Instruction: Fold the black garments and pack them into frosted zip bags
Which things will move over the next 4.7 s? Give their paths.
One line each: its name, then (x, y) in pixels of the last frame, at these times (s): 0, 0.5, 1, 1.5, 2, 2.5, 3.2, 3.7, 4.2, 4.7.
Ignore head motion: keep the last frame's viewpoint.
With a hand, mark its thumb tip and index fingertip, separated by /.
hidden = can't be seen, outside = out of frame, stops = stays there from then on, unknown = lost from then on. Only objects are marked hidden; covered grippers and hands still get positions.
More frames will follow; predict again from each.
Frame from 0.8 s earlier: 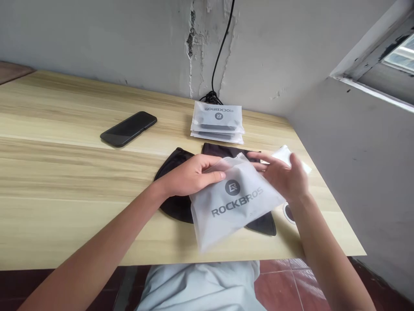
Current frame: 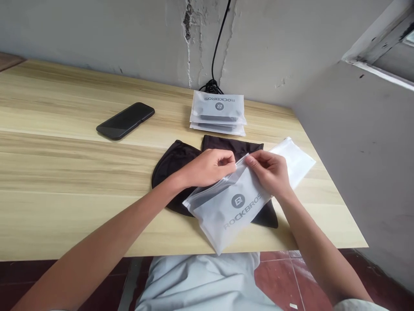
frosted Rockbros zip bag with black garment inside: (230, 204) (243, 182) (240, 180) (239, 176) (243, 179) (243, 112) (227, 92) stops
left hand: (237, 167)/(230, 175) (215, 166)/(208, 173) (219, 166)/(212, 167) (231, 151)/(222, 156) (231, 159)/(220, 164) (233, 113)/(227, 114) (236, 103)/(232, 111) (223, 157)/(226, 151) (207, 140)/(206, 137) (198, 178)/(203, 187)
right hand: (244, 157)/(246, 165) (245, 162)/(246, 145) (220, 177)/(224, 155) (232, 166)/(229, 149) (246, 154)/(242, 140) (291, 138)/(283, 135) (260, 149)/(257, 146) (254, 155)/(256, 146) (255, 146)/(256, 146) (271, 182)/(261, 184)

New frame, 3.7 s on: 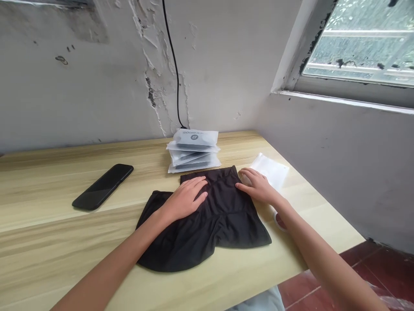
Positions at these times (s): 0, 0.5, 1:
black fabric balaclava: (206, 217) (202, 225) (204, 230)
left hand: (207, 195)/(210, 187) (190, 183)/(188, 180) (186, 227)/(194, 235)
right hand: (236, 183)/(237, 174) (233, 176)/(235, 175) (257, 207)/(250, 211)

